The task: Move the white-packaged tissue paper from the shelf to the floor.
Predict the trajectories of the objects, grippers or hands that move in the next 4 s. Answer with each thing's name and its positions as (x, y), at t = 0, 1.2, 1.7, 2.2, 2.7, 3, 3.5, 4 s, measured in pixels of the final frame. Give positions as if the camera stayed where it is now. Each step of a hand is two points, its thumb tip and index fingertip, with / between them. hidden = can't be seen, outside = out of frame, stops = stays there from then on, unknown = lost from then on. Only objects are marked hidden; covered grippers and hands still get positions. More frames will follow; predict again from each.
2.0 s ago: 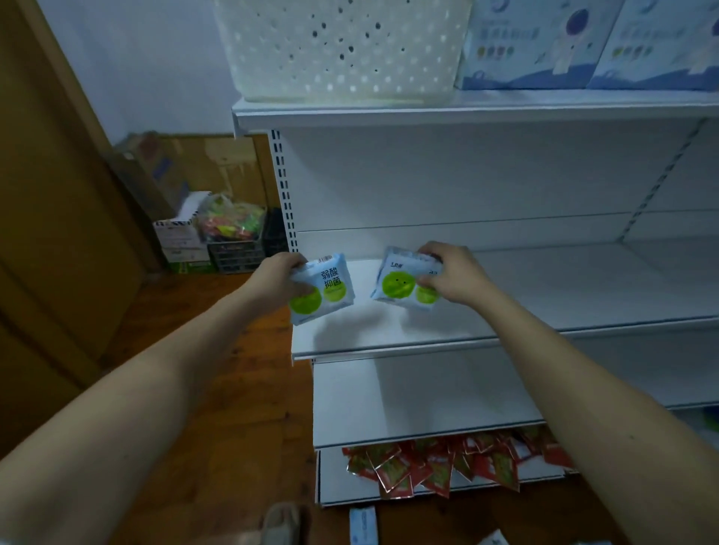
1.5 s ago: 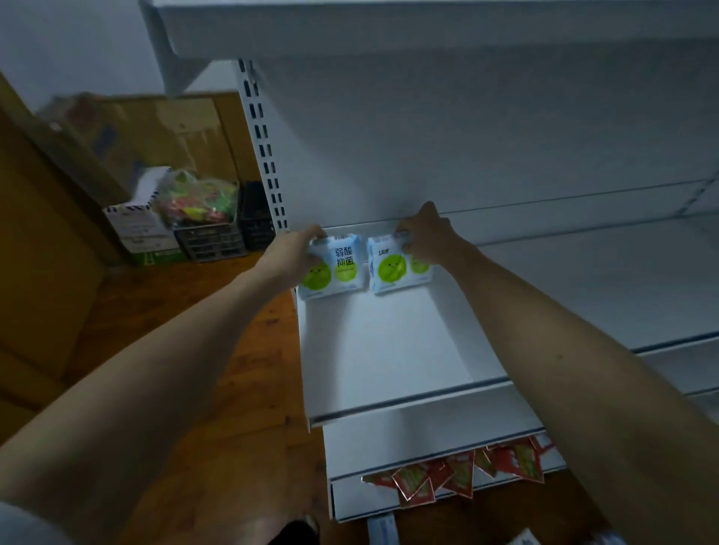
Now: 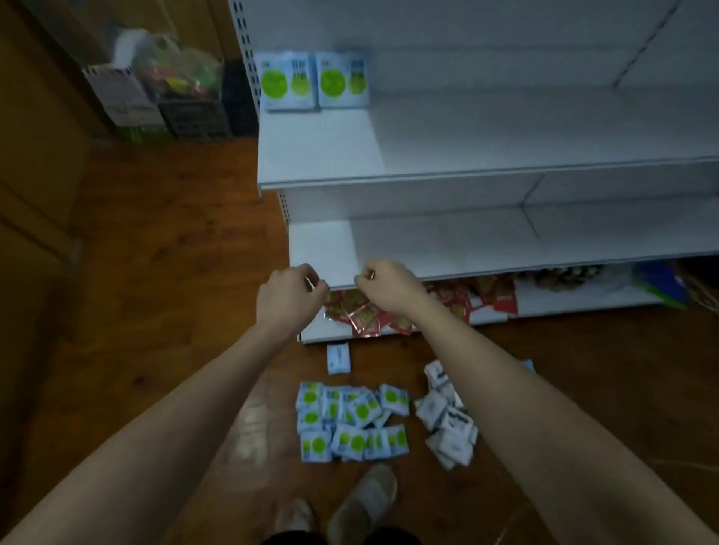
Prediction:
blue tissue pack with green circles: (394, 399) (394, 399) (394, 399) (394, 399) (394, 399) (395, 406) (391, 406) (367, 391)
blue tissue pack with green circles: (351, 442) (355, 451) (347, 430) (331, 406) (349, 393) (359, 382) (359, 375) (324, 349)
blue tissue pack with green circles: (364, 408) (364, 408) (364, 408) (365, 418) (368, 408) (373, 398) (371, 392) (337, 365)
left hand: (324, 280)/(320, 286) (348, 446)/(341, 437) (351, 434)/(333, 407) (338, 413)/(337, 410) (371, 408)/(361, 403) (377, 398)/(367, 392) (373, 395)/(362, 382) (339, 391)/(337, 375)
right hand: (357, 281)/(367, 292) (357, 453)/(365, 443) (357, 436)/(351, 444) (363, 425)/(364, 428) (371, 419)/(370, 413) (395, 413)/(388, 422) (395, 409)/(391, 410) (371, 406)/(385, 376)

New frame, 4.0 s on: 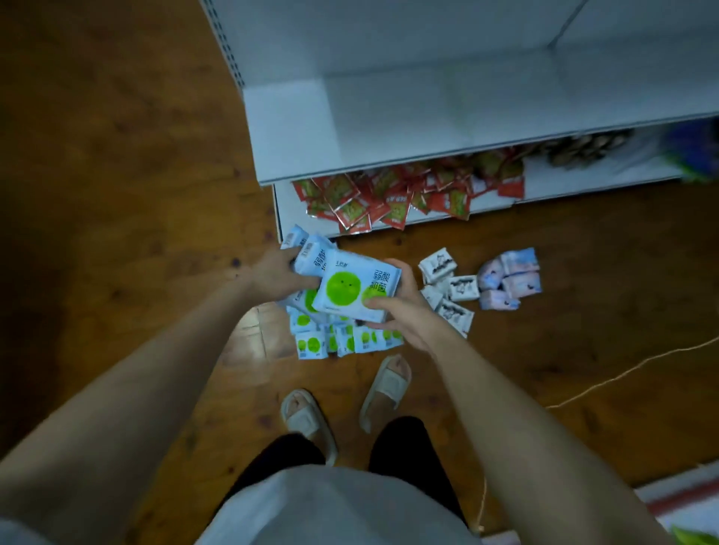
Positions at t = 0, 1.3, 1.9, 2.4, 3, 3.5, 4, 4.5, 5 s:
blue tissue pack with green circles: (356, 285) outside outside outside stops
blue tissue pack with green circles: (295, 238) hidden hidden outside outside outside outside outside outside
blue tissue pack with green circles: (316, 257) outside outside outside outside outside outside outside outside
left hand: (321, 288)/(318, 269) outside outside outside outside outside outside outside outside
right hand: (363, 303)/(378, 266) outside outside outside outside outside outside outside outside

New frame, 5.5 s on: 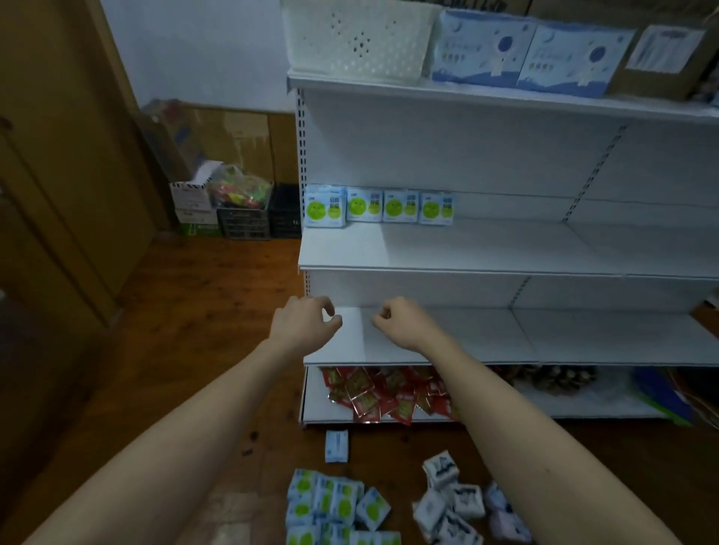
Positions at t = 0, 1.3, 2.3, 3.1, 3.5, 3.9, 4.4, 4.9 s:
blue tissue pack with green circles: hidden (365, 539) (365, 524) (364, 380) (363, 274) (374, 235) (370, 213) (365, 217)
blue tissue pack with green circles: hidden (387, 538) (402, 528) (391, 388) (417, 288) (430, 252) (430, 215) (404, 219)
left hand: (342, 313)/(333, 314) outside (365, 526)/(352, 523) unknown
right hand: (377, 320)/(389, 329) (400, 538)/(395, 528) (400, 524)/(398, 511) (401, 395)/(398, 366) (421, 291)/(430, 279) (433, 245)/(439, 246) (438, 210)/(436, 198) (409, 207)/(408, 198)

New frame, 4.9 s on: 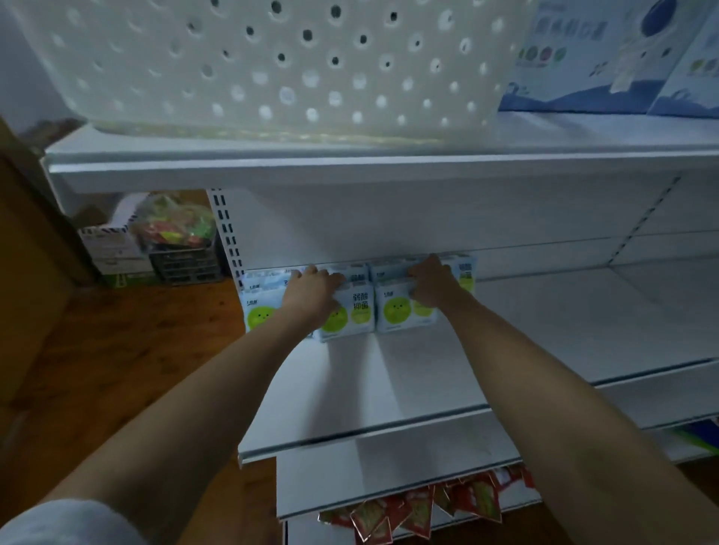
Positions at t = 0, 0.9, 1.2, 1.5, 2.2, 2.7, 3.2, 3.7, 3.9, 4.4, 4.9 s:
blue tissue pack with green circles: outside outside outside outside outside outside outside outside outside (405, 477) (383, 354)
blue tissue pack with green circles: outside outside outside outside outside outside outside outside outside (498, 470) (480, 312)
left hand: (334, 300)/(340, 274) (387, 363)/(367, 357) (362, 467)/(345, 460) outside outside outside outside outside outside (430, 514)/(404, 453) (394, 361)/(385, 323)
right hand: (413, 287)/(407, 269) (421, 370)/(450, 392) (414, 492)/(438, 512) outside outside outside outside outside outside (531, 484)/(515, 450) (485, 304)/(477, 282)

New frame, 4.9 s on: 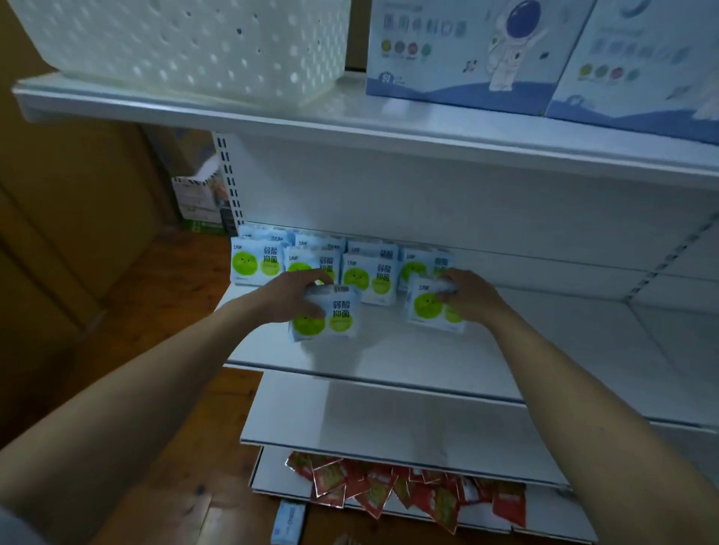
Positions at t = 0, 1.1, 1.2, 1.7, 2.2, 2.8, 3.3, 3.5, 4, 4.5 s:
blue tissue pack with green circles: (326, 312) (255, 358) (245, 346) (247, 283) (255, 274) (248, 274) stops
blue tissue pack with green circles: (436, 303) (431, 285) stops
left hand: (322, 316)/(328, 284) (244, 360)/(250, 314) (232, 347)/(214, 292) (236, 288)/(212, 265) (244, 283)/(221, 259) (124, 409)/(118, 405) outside outside outside outside
right hand: (435, 294)/(440, 274) (265, 358)/(274, 331) (256, 346)/(272, 320) (256, 281)/(268, 267) (267, 265)/(275, 251) (152, 410)/(171, 436) outside outside outside outside

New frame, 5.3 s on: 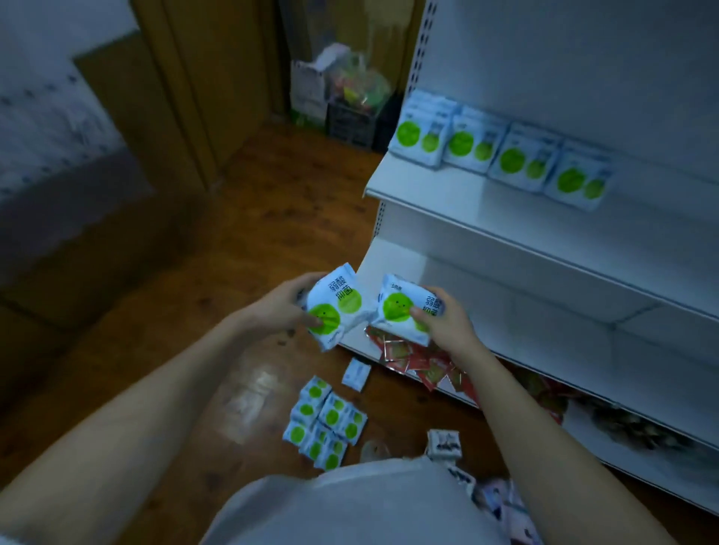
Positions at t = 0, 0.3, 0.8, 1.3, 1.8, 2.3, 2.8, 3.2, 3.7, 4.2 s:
blue tissue pack with green circles: (335, 306) (378, 258) (457, 181) (475, 159) (475, 157) (476, 155) (472, 154) (472, 154) (472, 154) hidden
blue tissue pack with green circles: (406, 309) (447, 283) (536, 214) (553, 192) (534, 174) (522, 177) (525, 169) (525, 169) (525, 169) hidden
left hand: (317, 327)/(329, 281) (365, 263)/(376, 227) (447, 178)/(460, 148) (472, 146)/(485, 132) (481, 140)/(493, 116) (484, 158)/(500, 124) (496, 119)/(484, 123) (386, 188)/(377, 198) (327, 319)/(323, 322) (329, 430)/(324, 427)
right hand: (410, 312)/(416, 290) (452, 285)/(461, 269) (547, 216)/(560, 203) (562, 181)/(568, 170) (552, 161)/(553, 152) (545, 164)/(542, 148) (541, 119)/(538, 143) (416, 184)/(430, 213) (369, 335)/(377, 343) (365, 414)/(371, 418)

